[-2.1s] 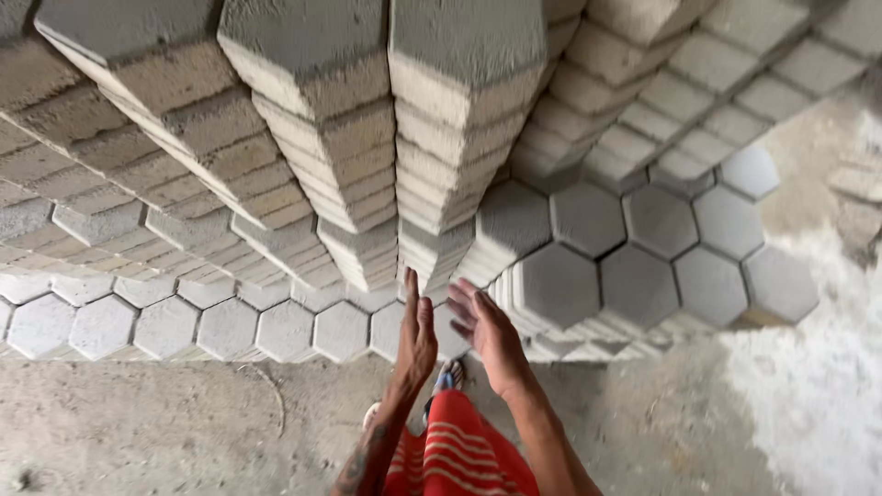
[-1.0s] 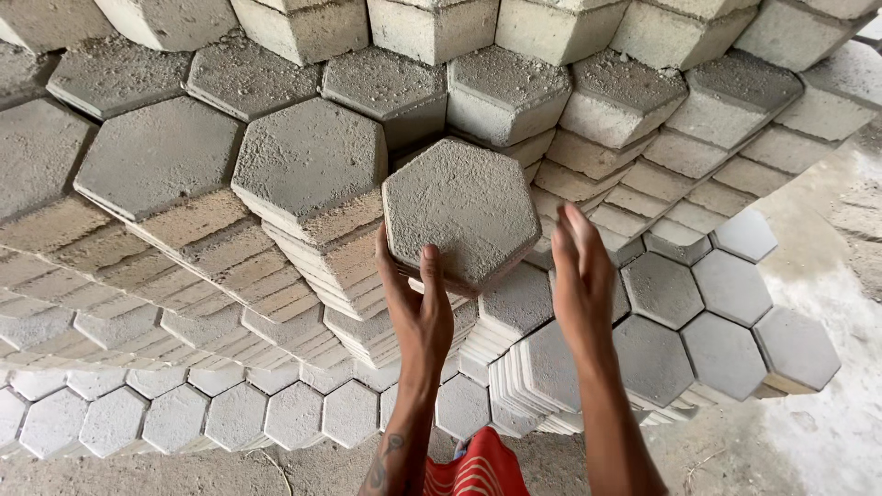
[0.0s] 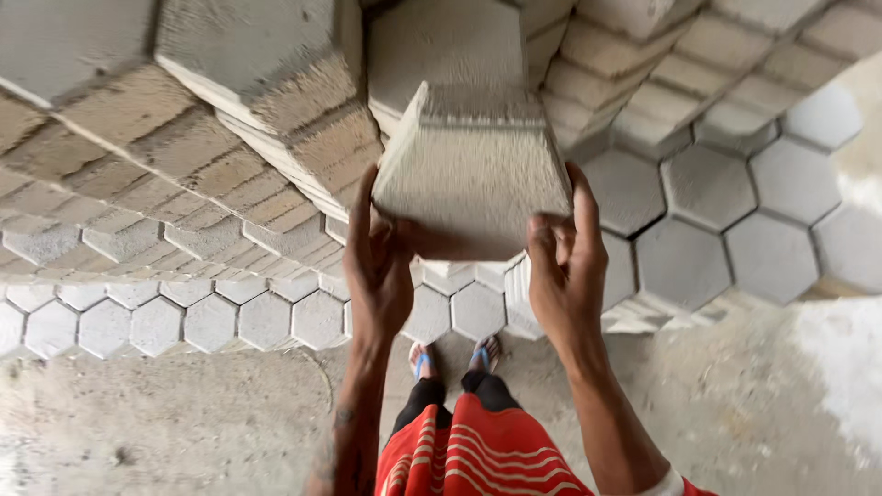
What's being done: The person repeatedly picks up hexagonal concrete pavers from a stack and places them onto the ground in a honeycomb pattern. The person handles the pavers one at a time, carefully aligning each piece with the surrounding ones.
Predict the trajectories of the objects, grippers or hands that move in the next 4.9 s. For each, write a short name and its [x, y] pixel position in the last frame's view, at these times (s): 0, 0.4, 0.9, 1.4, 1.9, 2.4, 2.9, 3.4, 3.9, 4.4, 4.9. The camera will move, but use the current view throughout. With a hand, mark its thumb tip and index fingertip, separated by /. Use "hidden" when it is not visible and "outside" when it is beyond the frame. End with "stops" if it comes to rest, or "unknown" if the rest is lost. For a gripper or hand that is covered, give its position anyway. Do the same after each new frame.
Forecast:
gray hexagonal concrete paver: [471, 179] [467, 322] [474, 315] [476, 293] stops
gray hexagonal concrete paver: [444, 48] [444, 48] [444, 48] [444, 48] [444, 48] [444, 48] [444, 48] [432, 69] [417, 102] [443, 103] [428, 120]
left hand: [402, 228]/[366, 176] [434, 326]/[421, 303] [454, 313]/[449, 298] [458, 292]/[447, 281] [453, 294]/[456, 289] [455, 308]/[450, 305] [426, 257]/[429, 237] [422, 195]/[390, 148] [389, 184]/[371, 149] [402, 181]/[382, 157] [387, 155]/[346, 129]
right hand: [543, 225]/[573, 173] [493, 338]/[517, 324] [490, 314]/[505, 319] [493, 297]/[507, 294] [490, 299]/[498, 305] [483, 315]/[485, 318] [487, 283]/[484, 283] [498, 126]/[523, 94] [453, 185]/[495, 163] [525, 88]/[525, 81] [498, 125]/[545, 98]

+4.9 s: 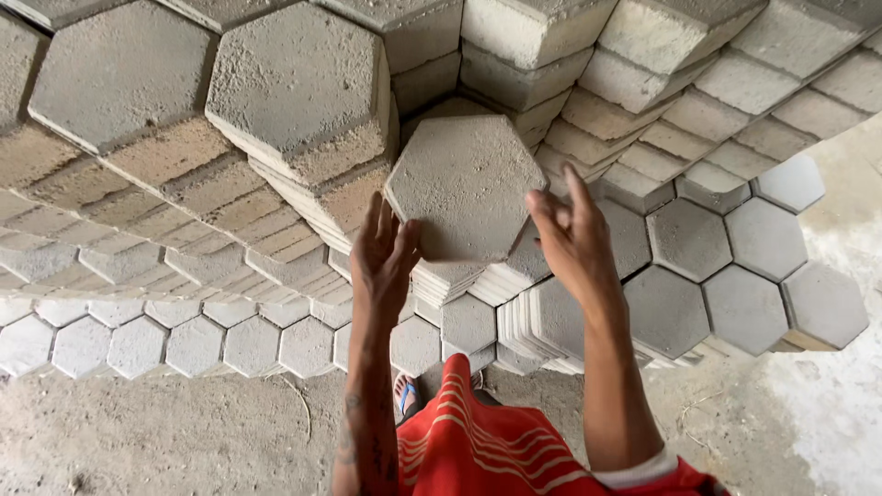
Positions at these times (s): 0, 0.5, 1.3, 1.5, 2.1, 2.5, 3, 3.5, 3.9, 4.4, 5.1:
gray hexagonal concrete paver: [464, 189] [474, 208] [458, 378] [460, 376] [469, 343] [470, 332] [475, 323] stops
gray hexagonal concrete paver: [448, 109] [448, 109] [448, 109] [448, 109] [448, 109] [448, 109] [448, 109] [448, 109] [448, 109] [462, 220] [480, 238]
left hand: [423, 217]/[380, 186] [419, 263]/[388, 210] [445, 368]/[435, 339] [451, 360]/[440, 342] [458, 330]/[440, 320] [453, 322]/[452, 330] [455, 328]/[454, 332] [434, 270]/[440, 260] [444, 261]/[416, 227] [430, 237]/[408, 225] [434, 265]/[416, 236]
right hand: [528, 196]/[567, 170] [523, 238]/[550, 204] [481, 379]/[496, 374] [485, 368]/[497, 369] [491, 347]/[499, 348] [494, 341]/[491, 342] [488, 342]/[493, 346] [510, 277]/[511, 274] [515, 204]/[520, 193] [543, 229]/[564, 221] [529, 244]/[552, 210]

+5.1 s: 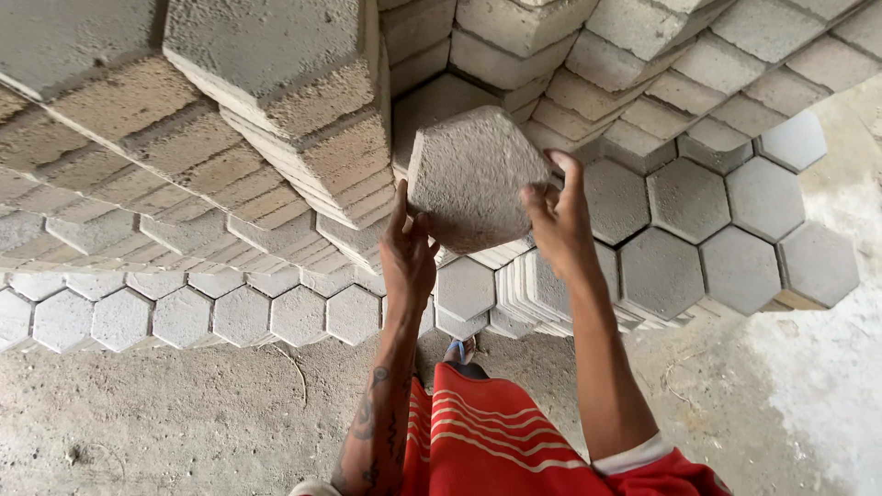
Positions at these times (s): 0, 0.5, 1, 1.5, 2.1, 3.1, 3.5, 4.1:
gray hexagonal concrete paver: [477, 180] [465, 285] [454, 341] [461, 318] [461, 307] [471, 288] stops
gray hexagonal concrete paver: [431, 107] [431, 107] [431, 107] [431, 107] [431, 107] [431, 107] [431, 107] [444, 179]
left hand: [426, 218]/[405, 187] [420, 292]/[412, 265] [444, 309]/[436, 301] [451, 281]/[439, 280] [448, 283]/[450, 289] [431, 265]/[441, 269] [426, 207]/[410, 194] [409, 208]/[400, 201]
right hand: [529, 191]/[554, 154] [503, 298]/[529, 276] [485, 323]/[498, 321] [489, 303]/[505, 308] [494, 295]/[493, 299] [491, 292]/[491, 292] [504, 154]/[513, 145] [477, 240]/[482, 239]

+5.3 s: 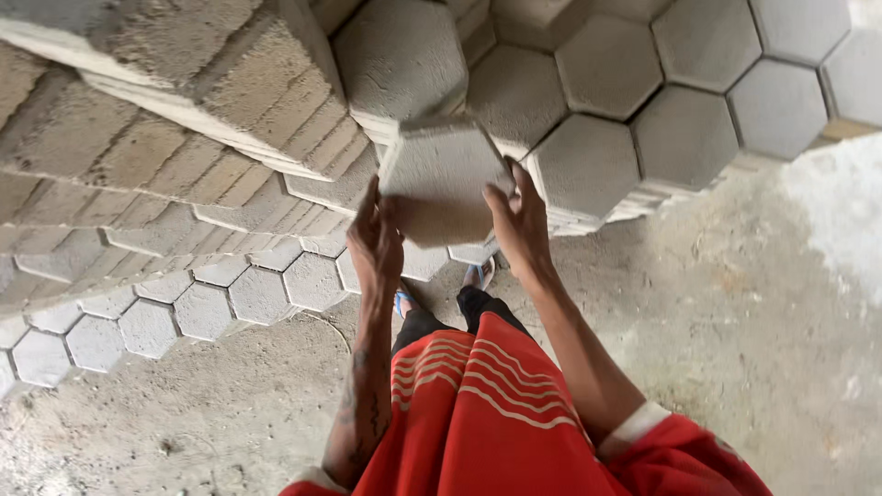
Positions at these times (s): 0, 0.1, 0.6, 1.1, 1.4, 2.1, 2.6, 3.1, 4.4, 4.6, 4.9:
gray hexagonal concrete paver: [444, 183] [451, 217] [471, 253] [471, 230] [472, 226] [476, 215] [481, 197] stops
gray hexagonal concrete paver: [400, 58] [400, 58] [400, 58] [400, 58] [400, 58] [400, 58] [391, 56] [397, 108] [479, 201] [487, 208] [491, 195]
left hand: [383, 198]/[372, 179] [391, 215]/[388, 203] [447, 222]/[434, 215] [446, 197]/[438, 201] [454, 196]/[453, 207] [440, 213]/[439, 210] [396, 165]/[407, 164] [358, 138]/[343, 133] [445, 224]/[430, 199] [450, 220]/[440, 201] [459, 200]/[446, 190]
right hand: [490, 185]/[507, 158] [490, 217]/[509, 198] [498, 227]/[510, 230] [504, 213]/[517, 218] [499, 221]/[502, 227] [496, 212]/[514, 207] [426, 62]/[434, 58] [412, 170]/[425, 165] [505, 216]/[530, 209] [508, 219]/[530, 217] [511, 208]/[531, 206]

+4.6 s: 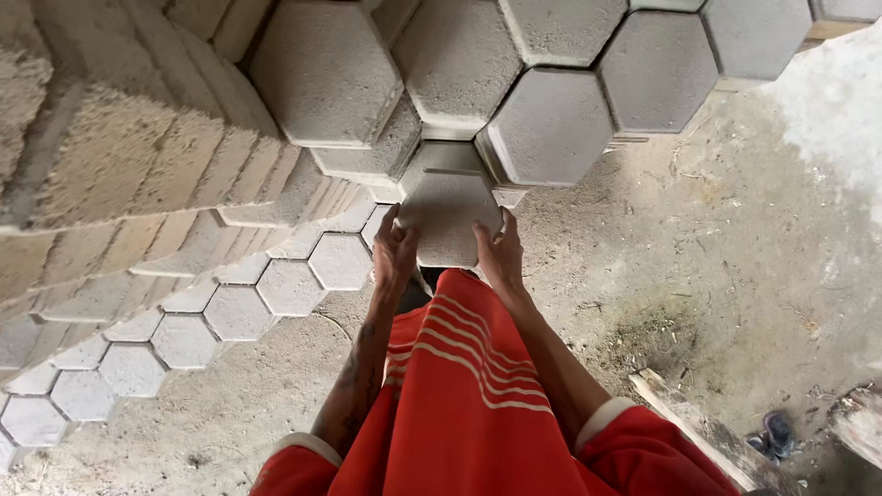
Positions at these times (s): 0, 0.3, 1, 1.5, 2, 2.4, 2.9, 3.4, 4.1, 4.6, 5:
gray hexagonal concrete paver: [449, 219] [451, 199] [451, 179] [446, 180] [340, 255] [340, 255] [340, 255] [340, 255] [340, 255] hidden hidden
gray hexagonal concrete paver: [325, 73] [325, 73] [325, 73] [325, 73] [314, 81] [344, 146] [351, 152] [409, 206] [452, 204] [451, 178] [448, 181]
left hand: [412, 231]/[397, 207] [418, 200]/[402, 188] [415, 203]/[414, 211] [403, 204]/[400, 201] [314, 226]/[325, 213] [301, 211]/[281, 189] [313, 200]/[280, 193] [367, 234]/[337, 208] [408, 228]/[418, 229] [406, 200]/[414, 209] [394, 211]/[394, 202]
right hand: [475, 222]/[500, 208] [477, 203]/[499, 192] [487, 206]/[478, 211] [473, 199]/[491, 194] [346, 73]/[366, 63] [381, 222]/[389, 212] [364, 121]/[387, 94] [449, 220]/[474, 189] [493, 231]/[494, 225] [495, 210]/[485, 212] [472, 220]/[483, 207]

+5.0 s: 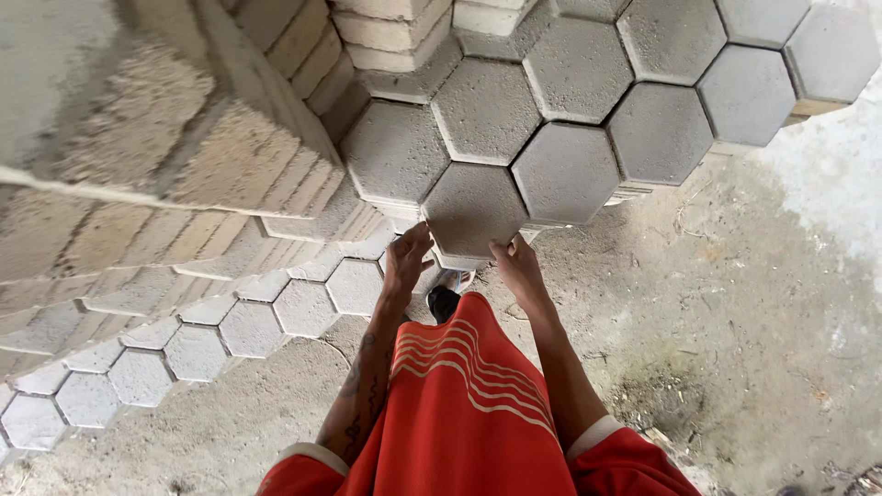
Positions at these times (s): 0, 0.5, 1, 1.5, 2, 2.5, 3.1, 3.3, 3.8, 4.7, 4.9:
gray hexagonal concrete paver: outside outside outside outside outside outside [275, 326] [363, 333] [391, 283] [396, 244] [395, 245]
left hand: [427, 231]/[425, 225] [167, 307]/[138, 254] outside outside outside outside [226, 375]/[188, 328] [327, 354]/[312, 324] [370, 290]/[360, 275] [378, 255]/[373, 248] [378, 255]/[378, 257]
right hand: [495, 243]/[504, 235] [309, 242]/[342, 199] outside/[12, 37] [98, 269]/[152, 248] [99, 282]/[203, 249] outside [308, 376]/[354, 321] [380, 348]/[410, 320] [404, 285]/[419, 273] [416, 260]/[421, 262] [421, 259]/[421, 261]

